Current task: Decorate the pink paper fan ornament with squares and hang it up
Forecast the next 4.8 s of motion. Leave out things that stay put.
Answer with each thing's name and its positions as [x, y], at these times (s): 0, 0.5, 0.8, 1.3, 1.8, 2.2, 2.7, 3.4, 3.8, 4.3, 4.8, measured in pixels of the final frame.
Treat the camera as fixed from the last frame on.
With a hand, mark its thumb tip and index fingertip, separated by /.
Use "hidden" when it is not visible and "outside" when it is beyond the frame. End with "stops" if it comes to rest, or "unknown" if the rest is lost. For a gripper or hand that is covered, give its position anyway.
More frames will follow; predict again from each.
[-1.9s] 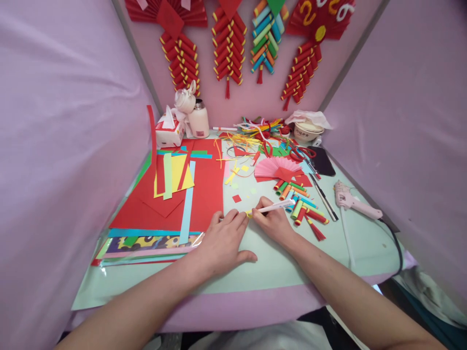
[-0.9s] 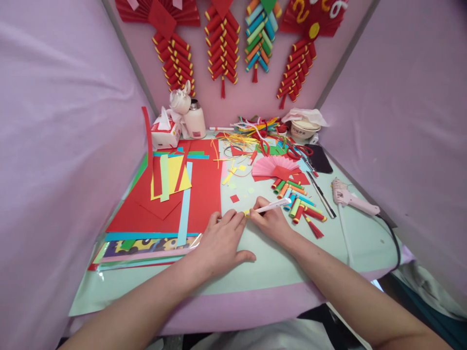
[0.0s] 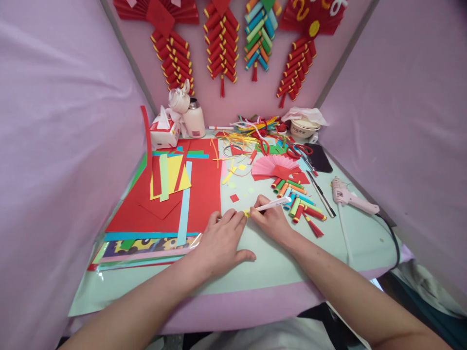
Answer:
white pen: [271, 205] [271, 204] [270, 205] [274, 204] [284, 208] [284, 222] [290, 226] [282, 243] [270, 254] stops
left hand: [259, 255]/[250, 220] [258, 255]/[250, 220] [258, 255]/[250, 221] [259, 255]/[250, 223] [258, 254]/[250, 223] [258, 255]/[250, 223] [250, 234]/[247, 226] [210, 186]/[241, 193] [209, 190]/[249, 197] stops
right hand: [253, 209]/[259, 214] [253, 209]/[259, 214] [253, 210]/[258, 214] [255, 207]/[261, 213] [261, 205]/[266, 211] [260, 222]/[266, 227] [262, 224]/[268, 229] [253, 239]/[251, 240] [244, 245]/[241, 242] [245, 246]/[241, 244] [245, 246]/[243, 247]

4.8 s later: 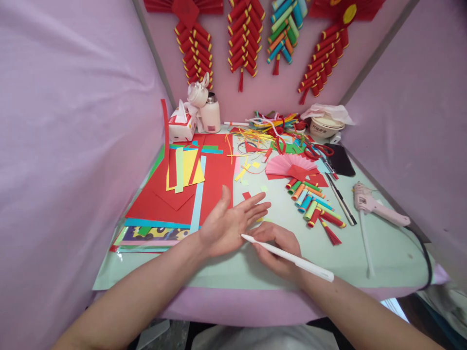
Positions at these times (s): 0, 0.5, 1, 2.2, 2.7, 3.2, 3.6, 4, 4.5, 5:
white pen: [287, 257] [287, 255] [287, 255] [288, 255] [290, 255] [308, 246] [297, 213] [288, 216] stops
right hand: [257, 245]/[256, 246] [258, 243]/[255, 242] [258, 243]/[257, 242] [259, 243]/[258, 244] [259, 243]/[259, 245] [273, 234]/[272, 234] [271, 214]/[273, 216] [266, 216]/[267, 219] stops

